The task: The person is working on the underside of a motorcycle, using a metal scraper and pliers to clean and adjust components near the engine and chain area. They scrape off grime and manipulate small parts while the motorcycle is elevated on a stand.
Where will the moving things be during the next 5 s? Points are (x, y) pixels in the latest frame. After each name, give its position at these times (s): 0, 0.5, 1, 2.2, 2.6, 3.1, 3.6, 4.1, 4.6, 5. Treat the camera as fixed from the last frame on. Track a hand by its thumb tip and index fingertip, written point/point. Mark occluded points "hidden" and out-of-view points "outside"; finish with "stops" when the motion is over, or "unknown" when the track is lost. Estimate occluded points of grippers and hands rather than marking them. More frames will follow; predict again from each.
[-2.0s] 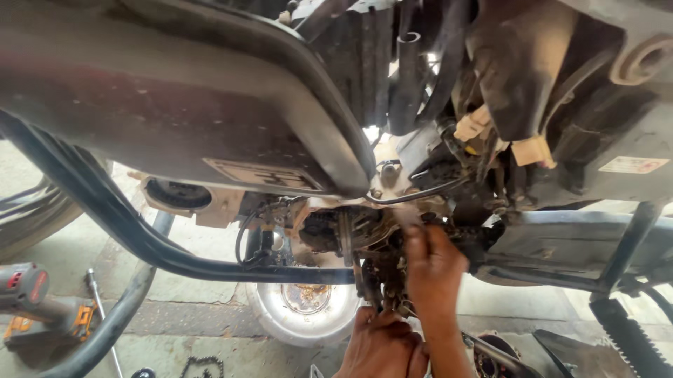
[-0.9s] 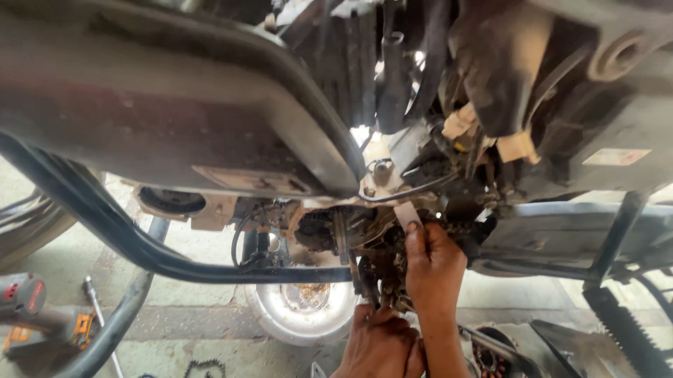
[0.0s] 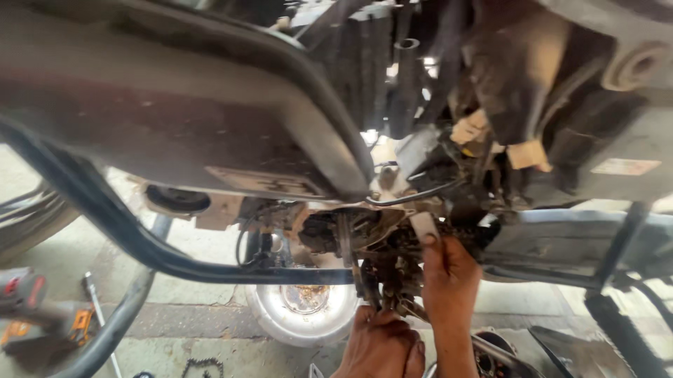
flat metal scraper blade: (427, 232) (410, 222) (419, 230) (412, 225) (411, 226) (409, 218) (405, 227) (400, 221) (388, 219) (380, 217)
right hand: (430, 239)/(428, 259) (411, 224)/(415, 234) (422, 234)/(426, 247) (419, 228)/(421, 233) (415, 230)/(418, 241) (415, 227)/(415, 239) (408, 230)/(410, 242) (405, 225)/(410, 240) (388, 221)/(393, 231) (382, 217)/(388, 225)

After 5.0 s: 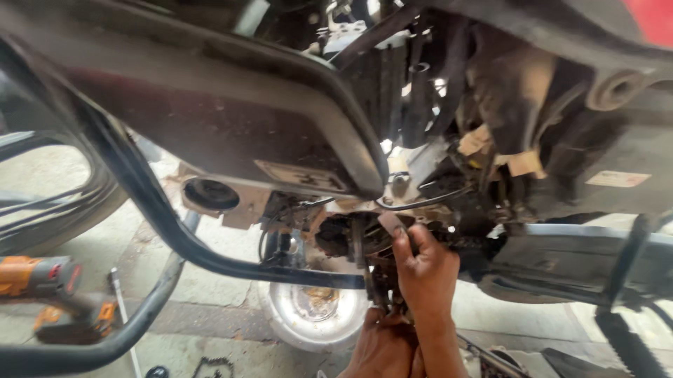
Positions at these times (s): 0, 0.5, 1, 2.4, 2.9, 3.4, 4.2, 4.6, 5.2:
flat metal scraper blade: (394, 227) (386, 218) (435, 289) (434, 236) (438, 241) (436, 240) (435, 242) (432, 240) (432, 247)
left hand: (423, 357)/(415, 351) (423, 354)/(420, 340) (419, 351)/(416, 341) (384, 230)/(385, 189) (383, 209)/(392, 193) (382, 202)/(391, 190) (381, 205)/(391, 193) (385, 208)/(391, 192) (378, 206)/(387, 195)
right hand: (396, 227)/(402, 235) (396, 225)/(398, 225) (437, 307)/(439, 287) (436, 240)/(441, 230) (439, 240)/(444, 235) (437, 239)/(441, 234) (438, 241)/(442, 236) (436, 237)/(440, 234) (427, 247)/(432, 240)

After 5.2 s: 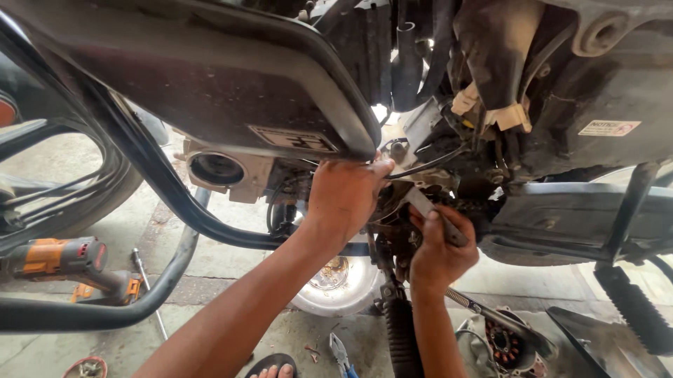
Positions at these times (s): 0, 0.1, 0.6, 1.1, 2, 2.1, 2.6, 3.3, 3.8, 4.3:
flat metal scraper blade: (433, 215) (433, 215) (434, 210) (431, 210) (424, 206) (433, 211) (435, 216) (432, 210) (445, 219) (458, 210)
right hand: (429, 215)/(433, 208) (435, 212)/(438, 206) (435, 204)/(437, 201) (432, 207)/(434, 203) (426, 204)/(428, 198) (432, 207)/(435, 203) (435, 210)/(436, 205) (429, 208)/(430, 203) (447, 217)/(448, 213) (449, 203)/(453, 195)

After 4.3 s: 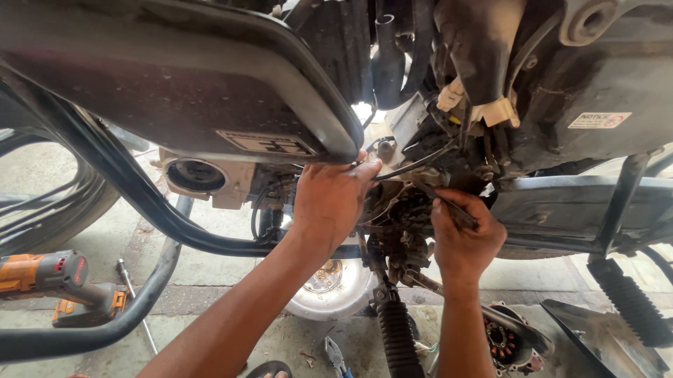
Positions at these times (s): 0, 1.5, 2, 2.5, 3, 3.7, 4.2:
flat metal scraper blade: (448, 206) (451, 191) (450, 186) (446, 190) (445, 204) (382, 244) (381, 214)
left hand: (367, 175)/(378, 160) (369, 176)/(379, 160) (366, 175)/(377, 165) (361, 180)/(380, 162) (363, 177)/(378, 161) (384, 232)/(385, 215) (354, 230)/(350, 192)
right hand: (438, 200)/(442, 191) (442, 190)/(451, 182) (441, 188)/(450, 181) (438, 189)/(447, 183) (436, 200)/(447, 198) (376, 254)/(368, 262) (380, 221)/(369, 226)

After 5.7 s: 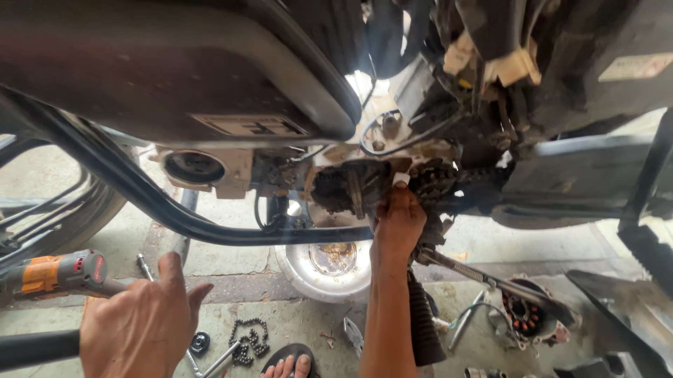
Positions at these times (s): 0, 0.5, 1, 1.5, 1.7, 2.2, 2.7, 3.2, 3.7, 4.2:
flat metal scraper blade: (400, 184) (395, 186) (395, 184) (404, 173) (403, 171) (411, 164) (406, 171) (411, 199) (417, 230) (425, 360)
left hand: (207, 285)/(159, 285) (211, 283)/(164, 279) (209, 280)/(166, 281) (205, 283)/(162, 282) (211, 275)/(167, 273) (209, 277)/(165, 286) (208, 279)/(166, 284) (215, 279)/(175, 282) (215, 270)/(175, 275) (217, 265)/(176, 240)
right hand: (402, 185)/(391, 204) (395, 188)/(385, 203) (395, 186)/(387, 196) (402, 180)/(393, 191) (407, 174)/(393, 183) (409, 174)/(397, 182) (408, 170)/(396, 181) (425, 148)/(407, 164) (410, 244)/(405, 231) (434, 359)/(432, 334)

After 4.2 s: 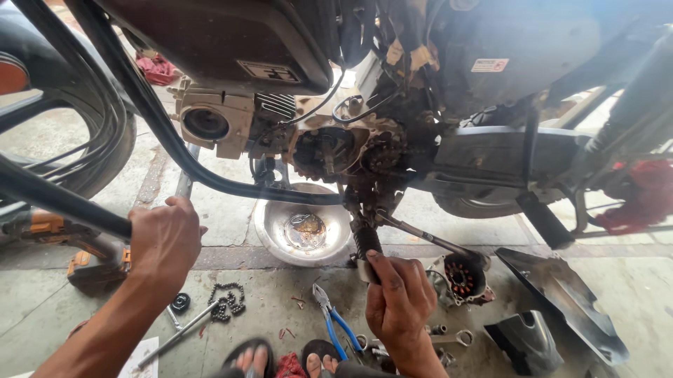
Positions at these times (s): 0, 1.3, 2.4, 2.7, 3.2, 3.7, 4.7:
flat metal scraper blade: (369, 269) hidden (361, 172) (358, 172) (351, 164) (357, 168) (361, 159)
left hand: (203, 225)/(168, 202) (396, 168)/(384, 138) (334, 139)/(343, 128) stops
right hand: (375, 270)/(374, 249) (375, 187)/(366, 186) (362, 175)/(358, 189) (360, 174)/(355, 188) (355, 171)/(348, 186) (359, 171)/(350, 187) (362, 164)/(354, 178)

